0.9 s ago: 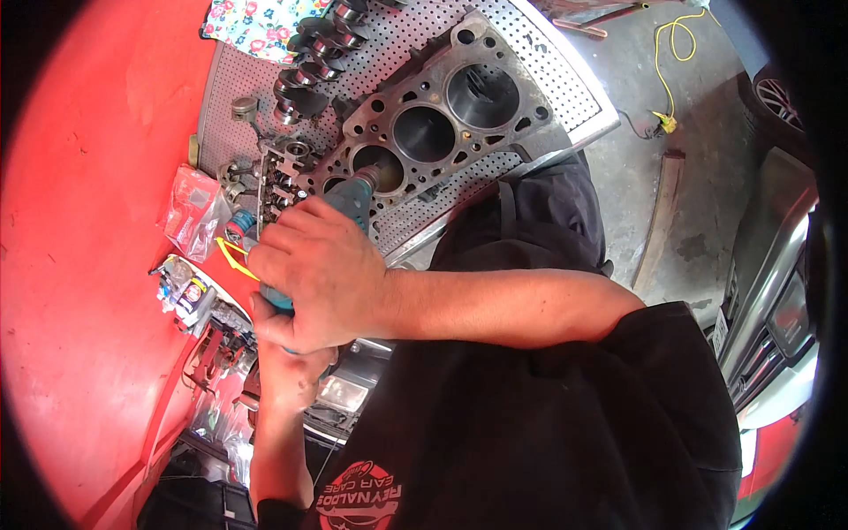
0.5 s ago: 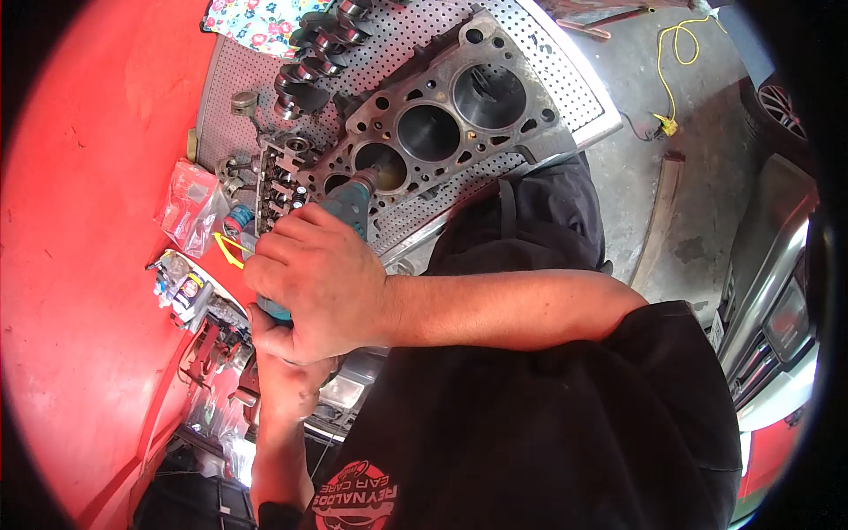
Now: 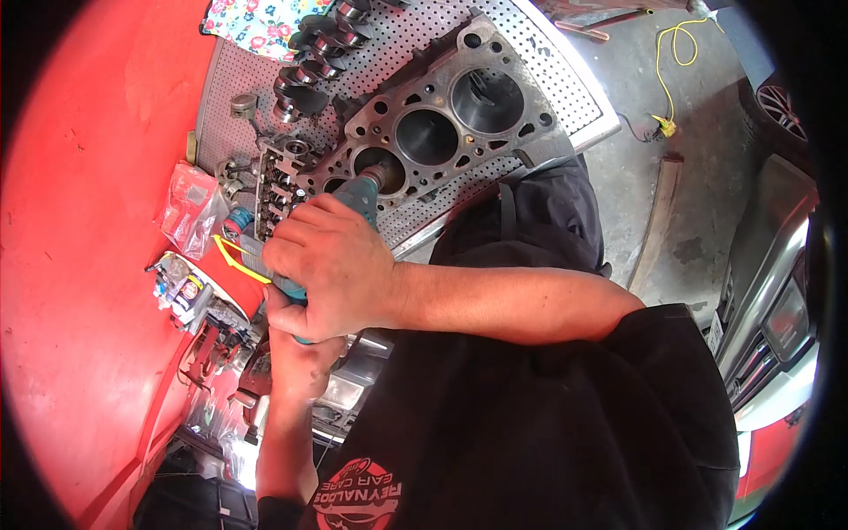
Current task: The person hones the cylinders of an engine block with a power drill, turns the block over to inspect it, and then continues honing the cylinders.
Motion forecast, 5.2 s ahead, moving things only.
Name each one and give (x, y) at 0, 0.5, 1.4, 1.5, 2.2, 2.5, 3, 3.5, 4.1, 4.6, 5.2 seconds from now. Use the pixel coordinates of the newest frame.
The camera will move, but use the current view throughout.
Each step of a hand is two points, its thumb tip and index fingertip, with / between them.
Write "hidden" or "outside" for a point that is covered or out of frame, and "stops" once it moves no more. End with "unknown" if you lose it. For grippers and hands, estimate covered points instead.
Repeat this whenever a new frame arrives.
teal power drill with honing attachment: (338, 220) (350, 196) (350, 194) (350, 194) (341, 207) (331, 224) (323, 232) (334, 212) (345, 197) (352, 193) (352, 194)
left hand: (337, 323)/(305, 279) (351, 296)/(346, 285) (360, 269)/(362, 268) (362, 268)/(362, 269) (343, 310)/(319, 272) (336, 318)/(299, 279) (331, 324)/(293, 285) (343, 314)/(320, 277) (356, 289)/(356, 285) (368, 270)/(367, 269) (367, 269)/(365, 269)
right hand: (283, 298)/(281, 264) (299, 253)/(301, 231) (316, 222)/(321, 200) (316, 221)/(323, 200) (285, 276)/(289, 253) (274, 303)/(274, 277) (269, 321)/(264, 292) (284, 286)/(283, 261) (304, 245)/(305, 226) (318, 223)/(320, 203) (319, 223)/(320, 204)

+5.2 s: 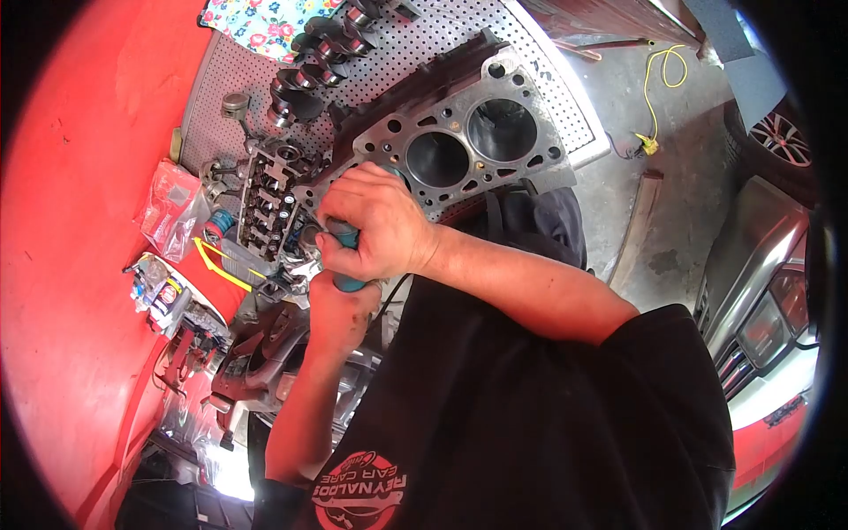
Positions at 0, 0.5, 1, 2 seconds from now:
teal power drill with honing attachment: (360, 212) (349, 233) (335, 266) (335, 264)
left hand: (370, 287)/(367, 287) (355, 328)/(334, 301) (350, 360)/(309, 314) (350, 358)/(307, 315)
right hand: (329, 242)/(332, 223) (305, 309)/(304, 286) (290, 358)/(288, 331) (288, 354)/(287, 327)

